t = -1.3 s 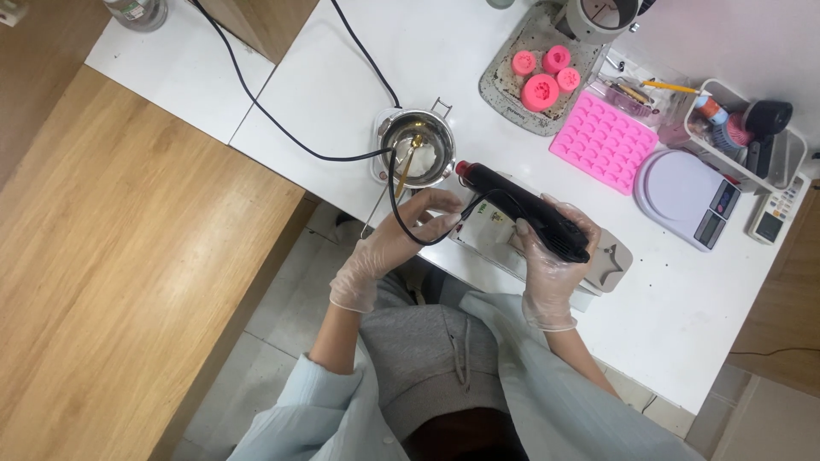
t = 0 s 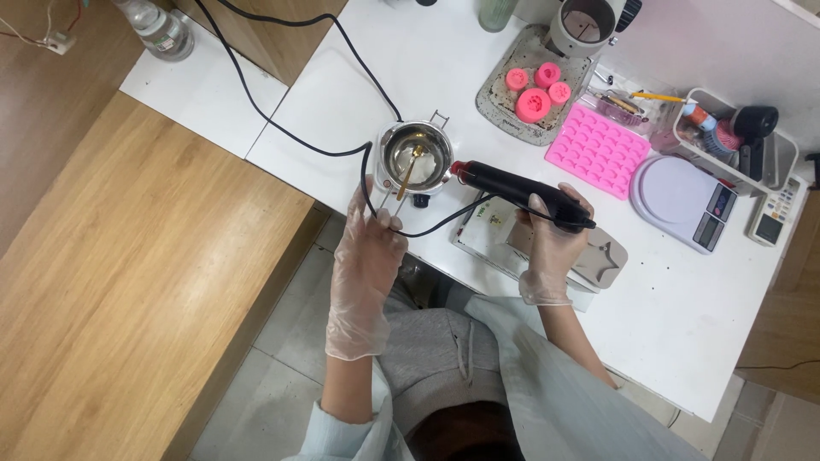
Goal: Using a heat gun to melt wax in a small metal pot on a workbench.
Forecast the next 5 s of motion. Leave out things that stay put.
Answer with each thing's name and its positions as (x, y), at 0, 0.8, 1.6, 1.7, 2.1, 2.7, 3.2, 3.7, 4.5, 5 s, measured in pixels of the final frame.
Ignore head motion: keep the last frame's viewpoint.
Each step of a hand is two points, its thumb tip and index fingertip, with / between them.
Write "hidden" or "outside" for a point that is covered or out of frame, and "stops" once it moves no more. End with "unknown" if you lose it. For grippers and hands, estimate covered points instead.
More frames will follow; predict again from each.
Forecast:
black heat gun with red nozzle and cord: (523, 193) (527, 184) (524, 177) (523, 176) (521, 171) (521, 159) (521, 152) (521, 150) (521, 146) (521, 103)
left hand: (357, 214)/(373, 186) (389, 224)/(405, 219) (387, 230)/(402, 216) (387, 229)/(401, 217) (385, 226)/(401, 213) (383, 219)/(401, 205) (383, 214)/(403, 200) (381, 213)/(402, 200) (384, 211)/(404, 200) (389, 147)/(409, 138)
right hand: (532, 198)/(561, 188) (543, 185)/(566, 175) (542, 176)/(563, 167) (541, 176)/(563, 167) (540, 171)/(563, 161) (539, 157)/(561, 146) (539, 149)/(561, 139) (538, 145)/(560, 136) (538, 140)/(562, 130) (545, 86)/(557, 80)

